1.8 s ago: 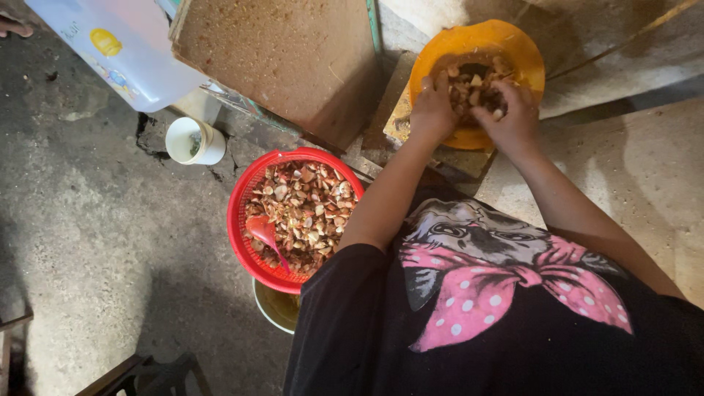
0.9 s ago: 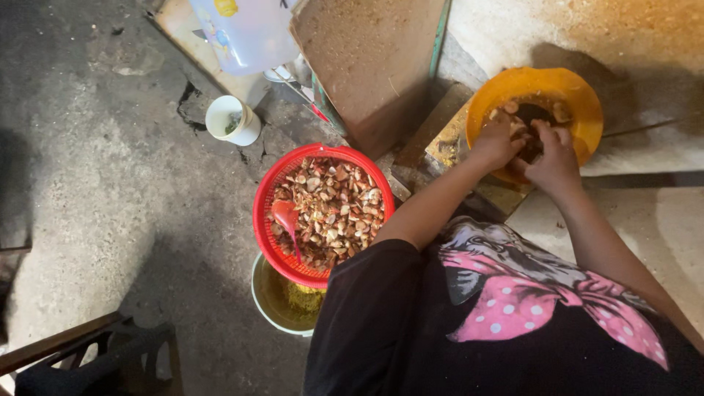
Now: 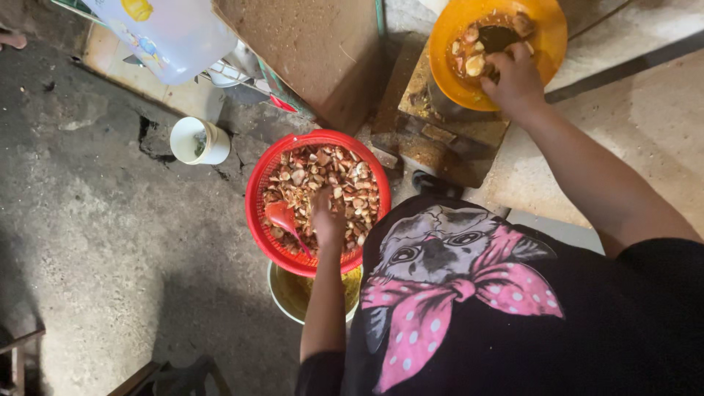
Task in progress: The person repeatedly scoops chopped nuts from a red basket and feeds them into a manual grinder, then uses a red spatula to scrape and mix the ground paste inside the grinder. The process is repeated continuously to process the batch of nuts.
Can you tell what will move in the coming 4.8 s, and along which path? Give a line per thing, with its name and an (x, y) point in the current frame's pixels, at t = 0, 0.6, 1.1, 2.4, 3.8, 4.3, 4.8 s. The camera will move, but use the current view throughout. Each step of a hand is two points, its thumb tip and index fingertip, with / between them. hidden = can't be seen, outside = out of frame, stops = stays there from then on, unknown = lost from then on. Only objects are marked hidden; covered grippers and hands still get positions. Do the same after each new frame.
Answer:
handful of chopped nuts: (495, 53) (530, 41) (515, 37) (521, 19) hidden hidden hidden
handful of chopped nuts: hidden hidden hidden hidden (325, 220) (310, 229) (401, 129)
left hand: (336, 204)/(327, 190) (319, 244)/(311, 235) (322, 244)/(315, 235) (328, 234)/(307, 227) (308, 224)/(326, 204) (300, 229)/(316, 211) (374, 115)/(396, 104)
right hand: (484, 82)/(491, 60) (533, 41)/(539, 21) (530, 45)/(534, 11) (524, 15)/(523, 5) (316, 233)/(314, 218) (305, 236)/(303, 222) (401, 138)/(401, 115)

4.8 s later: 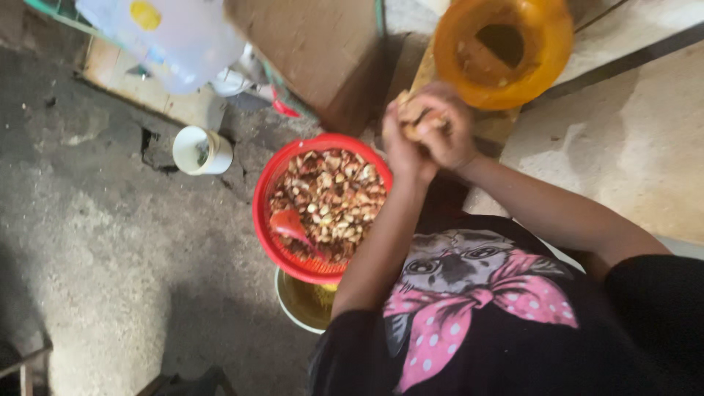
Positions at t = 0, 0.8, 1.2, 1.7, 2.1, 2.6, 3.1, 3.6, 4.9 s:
handful of chopped nuts: (419, 119) (493, 75) (481, 73) (480, 72) (476, 71) (470, 58) (468, 59) (496, 54) (512, 61)
left hand: (390, 107)/(411, 96) (472, 57)/(494, 62) (469, 62)/(485, 60) (466, 58)/(466, 56) (457, 67)/(451, 56) (467, 91)/(449, 41) (469, 79)/(437, 37) (482, 83)/(434, 31) (493, 75)/(494, 62)
right hand: (422, 126)/(420, 104) (508, 64)/(513, 42) (486, 93)/(494, 58) (497, 80)/(494, 57) (479, 99)/(483, 65) (480, 78)/(487, 42) (493, 64)/(486, 44) (525, 33)/(536, 13) (509, 65)/(514, 40)

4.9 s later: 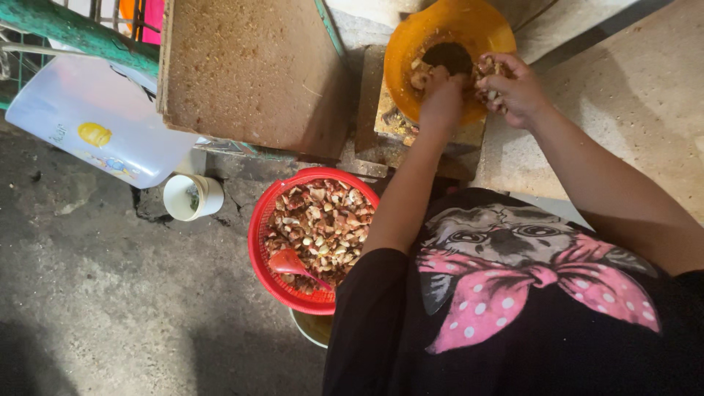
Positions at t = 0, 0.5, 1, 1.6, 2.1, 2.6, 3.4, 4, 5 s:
handful of chopped nuts: (484, 80) (489, 82) (490, 79) (486, 74) (469, 47) (455, 33) (439, 48) (457, 45) (447, 40)
left hand: (467, 95)/(467, 82) (437, 73)/(423, 55) (414, 51)/(406, 37) (420, 72)/(408, 51) (323, 176)/(311, 167) (294, 316)/(288, 313) (434, 110)/(429, 88) (444, 114)/(432, 65) (328, 206)/(311, 199)
right hand: (481, 85)/(483, 59) (482, 83)/(484, 56) (487, 83)/(487, 56) (479, 72)/(480, 51) (461, 49)/(461, 23) (451, 36)/(451, 31) (425, 41)/(421, 29) (438, 60)/(441, 36) outside/(522, 7)

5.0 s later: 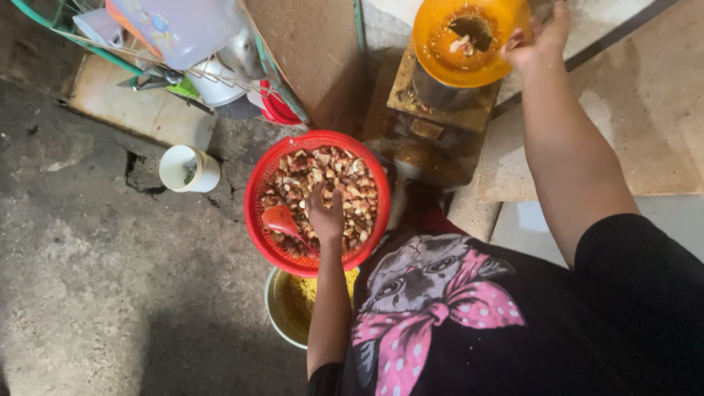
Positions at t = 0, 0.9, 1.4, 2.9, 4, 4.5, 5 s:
handful of chopped nuts: hidden hidden hidden (336, 229) (298, 233) (322, 171) (445, 42)
left hand: (336, 191)/(320, 184) (331, 207)/(315, 201) (324, 215)/(307, 211) (352, 246)/(314, 224) (325, 236)/(288, 216) (351, 175)/(309, 145) (463, 56)/(442, 5)
right hand: outside/(536, 19) (456, 77)/(452, 70) (481, 46)/(475, 43) (334, 221)/(339, 211) (289, 223)/(293, 216) (310, 151)/(312, 140) (444, 19)/(445, 8)

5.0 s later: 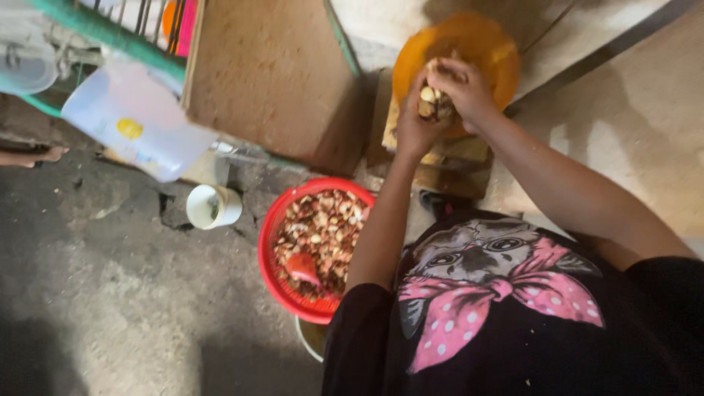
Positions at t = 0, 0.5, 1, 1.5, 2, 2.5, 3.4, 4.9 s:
handful of chopped nuts: (433, 100) (446, 79) (443, 82) (446, 89) (450, 87) (442, 87) (443, 81) (446, 87)
left hand: (454, 113)/(426, 67) (462, 101)/(439, 56) (462, 106)/(437, 61) (468, 116)/(422, 76) (448, 111)/(423, 77) (446, 111)/(423, 76) (446, 114)/(418, 71) (442, 108)/(427, 81)
right hand: (430, 78)/(431, 64) (443, 76)/(442, 53) (440, 73)/(441, 54) (453, 82)/(457, 71) (457, 111)/(447, 77) (459, 104)/(450, 75) (454, 111)/(447, 76) (452, 111)/(453, 73)

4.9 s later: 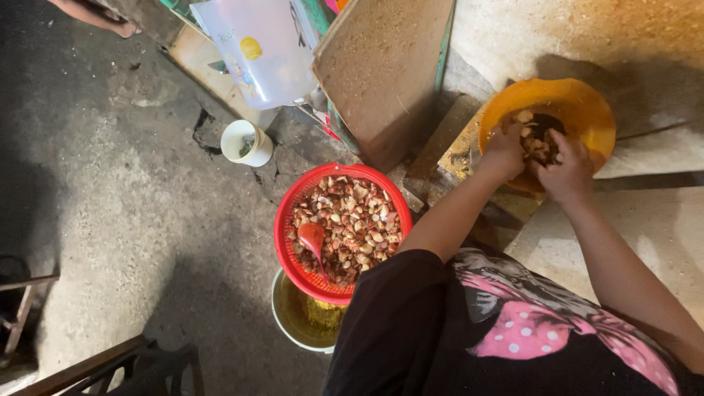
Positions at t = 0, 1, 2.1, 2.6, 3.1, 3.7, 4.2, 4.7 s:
left hand: (520, 158)/(519, 126) (519, 157)/(519, 120) (524, 165)/(505, 114) (519, 156)/(521, 128) (522, 152)/(525, 118) (515, 147)/(505, 133) (513, 145)/(507, 138) (538, 138)/(524, 110)
right hand: (533, 165)/(552, 131) (535, 173)/(552, 136) (547, 155)/(574, 130) (538, 161)/(556, 139) (529, 163)/(543, 143) (530, 164)/(546, 146) (537, 165)/(543, 143) (572, 133)/(586, 121)

